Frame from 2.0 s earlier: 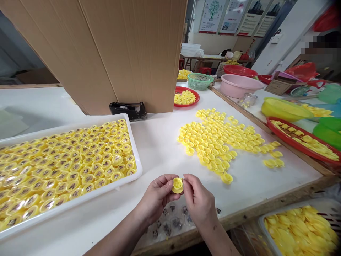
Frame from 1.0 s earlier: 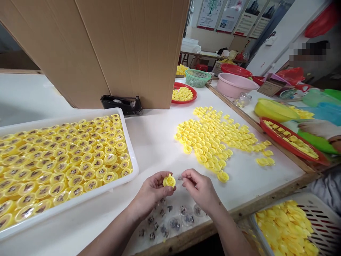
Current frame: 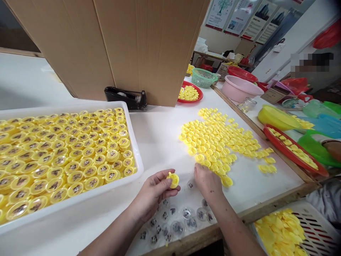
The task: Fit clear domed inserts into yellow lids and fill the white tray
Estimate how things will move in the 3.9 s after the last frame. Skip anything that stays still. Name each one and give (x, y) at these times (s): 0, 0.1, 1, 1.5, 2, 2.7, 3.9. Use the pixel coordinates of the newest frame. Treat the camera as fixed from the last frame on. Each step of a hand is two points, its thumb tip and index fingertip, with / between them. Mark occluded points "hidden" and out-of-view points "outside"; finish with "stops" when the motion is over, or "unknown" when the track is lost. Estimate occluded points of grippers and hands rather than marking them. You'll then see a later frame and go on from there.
yellow plastic lid: (173, 181) (172, 179) (171, 180) (172, 181) (176, 184) (178, 187) (181, 190)
clear domed insert: (190, 185) (190, 185) (192, 185) (189, 186) (183, 182) (182, 187) (185, 192)
left hand: (174, 180)/(174, 172) (171, 175)/(173, 172) (170, 177)/(169, 175) (171, 178)/(171, 177) (176, 180)/(177, 176) (177, 185)/(179, 179) (185, 193)/(185, 183)
right hand: (199, 169)/(197, 172) (198, 170)/(196, 174) (192, 190)/(191, 184) (190, 192)/(185, 182) (184, 189)/(185, 172) (187, 193)/(181, 183) (187, 196)/(179, 187)

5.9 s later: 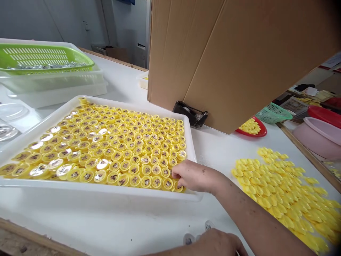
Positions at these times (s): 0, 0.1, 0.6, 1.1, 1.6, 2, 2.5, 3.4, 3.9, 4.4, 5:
yellow plastic lid: (178, 186) (178, 186) (181, 178) stops
clear domed insert: (178, 186) (178, 185) (181, 178) stops
yellow plastic lid: outside outside outside outside (240, 235) (234, 231) (241, 240) outside (256, 253) outside outside
clear domed insert: hidden hidden hidden hidden hidden outside outside outside (255, 253) outside outside
right hand: (184, 184)/(181, 184) (184, 183)/(181, 184) (295, 235)/(294, 233) outside outside/(248, 247) outside outside outside/(246, 247) outside/(259, 252) outside/(260, 252) outside

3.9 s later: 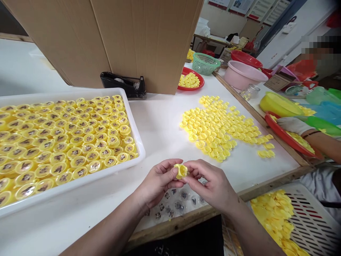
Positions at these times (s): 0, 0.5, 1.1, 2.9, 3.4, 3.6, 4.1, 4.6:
yellow plastic lid: (181, 171) (183, 174) (184, 176) hidden hidden hidden (173, 137) (127, 153)
clear domed insert: (183, 171) (186, 174) (188, 177) hidden hidden hidden (175, 141) (128, 153)
left hand: (181, 170)/(183, 163) (184, 174)/(182, 167) (187, 177)/(186, 168) unknown
right hand: (188, 178)/(183, 169) (190, 181)/(184, 169) (189, 180)/(185, 177) unknown

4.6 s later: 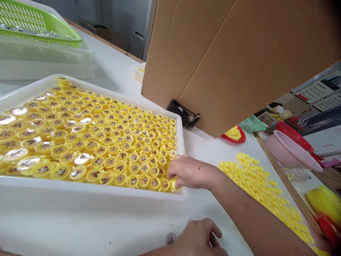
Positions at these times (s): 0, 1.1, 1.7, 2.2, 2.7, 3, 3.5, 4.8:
clear domed insert: hidden hidden hidden hidden outside outside outside (224, 253)
left hand: outside/(223, 242) (218, 249)/(216, 252) (262, 249)/(264, 238) (251, 246)/(254, 238) (232, 248)/(240, 242) (230, 246)/(232, 237) outside/(218, 242) (222, 245)/(223, 246)
right hand: (178, 186)/(172, 183) outside outside outside outside outside outside outside/(216, 239)

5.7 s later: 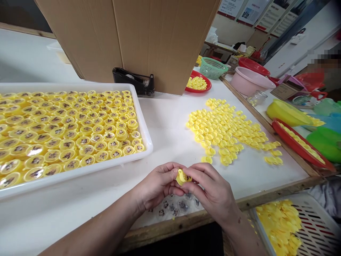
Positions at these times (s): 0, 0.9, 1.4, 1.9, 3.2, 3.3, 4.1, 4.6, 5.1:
yellow plastic lid: (182, 177) (185, 178) (184, 178) (181, 172) (141, 130) (129, 132) (127, 140) hidden hidden
clear domed insert: (188, 178) (190, 179) (189, 181) (185, 176) (138, 132) (126, 132) (124, 140) hidden hidden
left hand: (182, 170)/(187, 172) (184, 173)/(185, 170) (185, 173)/(187, 169) (193, 181)/(190, 170) (183, 167)/(179, 167) (184, 179)/(181, 171) (182, 188)/(187, 177) (171, 170)/(177, 168) (172, 167)/(173, 166)
right hand: (187, 180)/(181, 170) (189, 183)/(186, 175) (187, 183)/(182, 174) (190, 180)/(186, 171) (142, 127)/(146, 128) (129, 129)/(131, 130) (128, 139)/(125, 137) (166, 133)/(165, 133) (180, 182)/(181, 179)

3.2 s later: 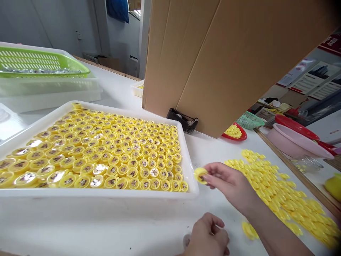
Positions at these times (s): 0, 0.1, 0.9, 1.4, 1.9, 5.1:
yellow plastic lid: (201, 175) (187, 171) (173, 173) hidden hidden hidden
clear domed insert: (202, 178) (188, 173) (173, 173) hidden hidden hidden
left hand: (233, 233)/(224, 228) (233, 250)/(228, 236) outside/(237, 249) (216, 229)/(221, 228) (215, 224)/(214, 222) unknown
right hand: (205, 174)/(203, 173) (188, 169)/(188, 169) (175, 173)/(173, 170) (218, 183)/(217, 184) (221, 250)/(221, 245) unknown

